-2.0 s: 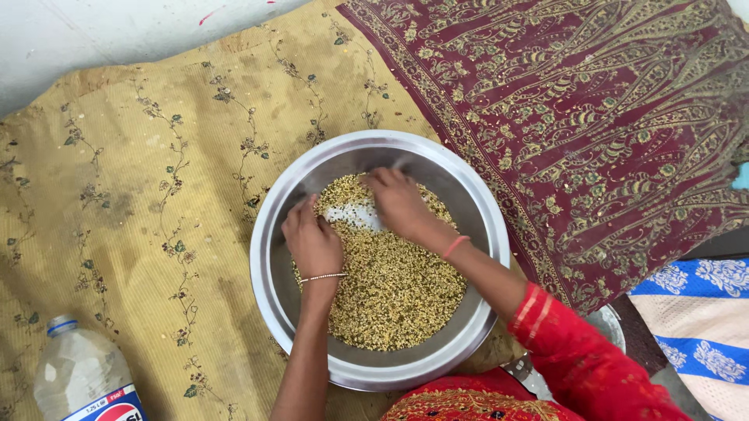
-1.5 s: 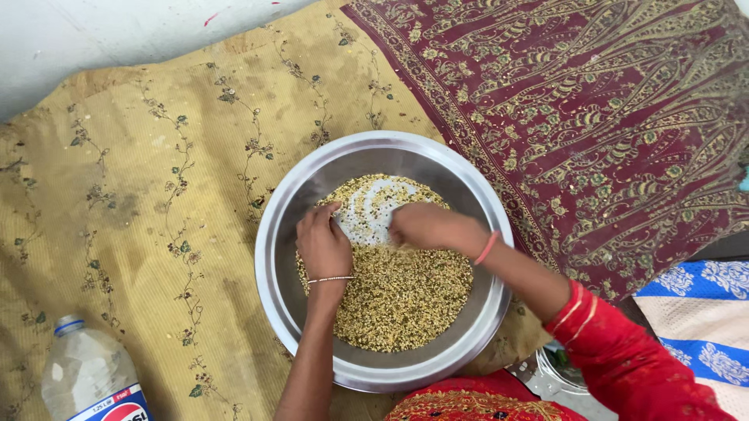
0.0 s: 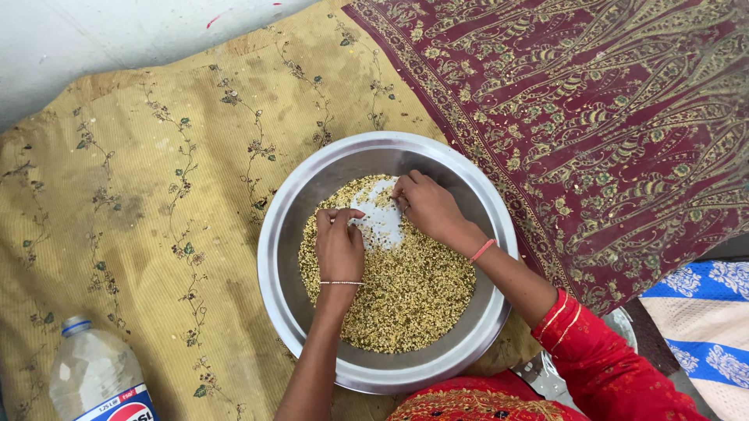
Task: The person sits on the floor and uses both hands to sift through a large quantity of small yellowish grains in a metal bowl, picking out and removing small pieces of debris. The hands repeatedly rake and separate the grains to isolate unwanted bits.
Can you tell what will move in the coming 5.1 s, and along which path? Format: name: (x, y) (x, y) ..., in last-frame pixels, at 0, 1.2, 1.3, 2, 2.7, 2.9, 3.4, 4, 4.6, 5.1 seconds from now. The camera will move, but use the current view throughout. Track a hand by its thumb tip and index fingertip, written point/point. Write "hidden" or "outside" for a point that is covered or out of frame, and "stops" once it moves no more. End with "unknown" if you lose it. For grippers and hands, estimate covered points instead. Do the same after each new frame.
small yellowish grains: (390, 278) (392, 282) (392, 283) (392, 282) (388, 277) (389, 269) (378, 259) (387, 267) (387, 268) (384, 259)
left hand: (352, 228)/(358, 215) (355, 228)/(352, 210) (357, 228)/(351, 208) (336, 274)/(350, 276) (358, 310)/(398, 304) (326, 254)/(356, 218) (424, 308)/(444, 291) (312, 240)/(314, 205) (342, 228)/(352, 196) (399, 320)/(397, 318)
right hand: (402, 202)/(400, 193) (412, 203)/(406, 192) (415, 211)/(407, 195) (426, 211)/(410, 194) (423, 212)/(411, 197) (423, 212)/(413, 199) (427, 206)/(410, 194) stops

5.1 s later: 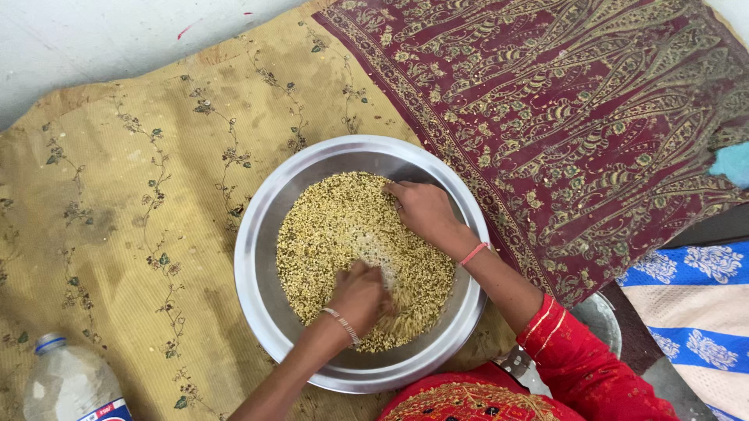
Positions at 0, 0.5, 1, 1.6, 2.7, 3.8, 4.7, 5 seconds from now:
left hand: (382, 317)/(381, 315) (334, 224)/(335, 219) (353, 208)/(358, 210) (380, 230)/(379, 221) (350, 211)/(350, 212) (355, 211)/(353, 209) (347, 214)/(349, 214) (353, 215)/(353, 212)

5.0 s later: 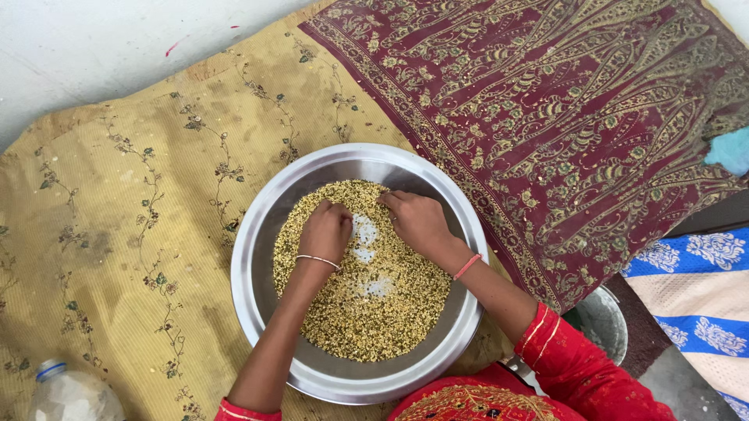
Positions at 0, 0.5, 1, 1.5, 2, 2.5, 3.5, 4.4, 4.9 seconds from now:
left hand: (347, 222)/(347, 219) (312, 177)/(320, 185) (337, 220)/(337, 223) (353, 230)/(349, 196) (314, 193)/(314, 188) (369, 285)/(387, 288) (332, 204)/(331, 204) (350, 235)/(369, 220) (311, 233)/(314, 228)

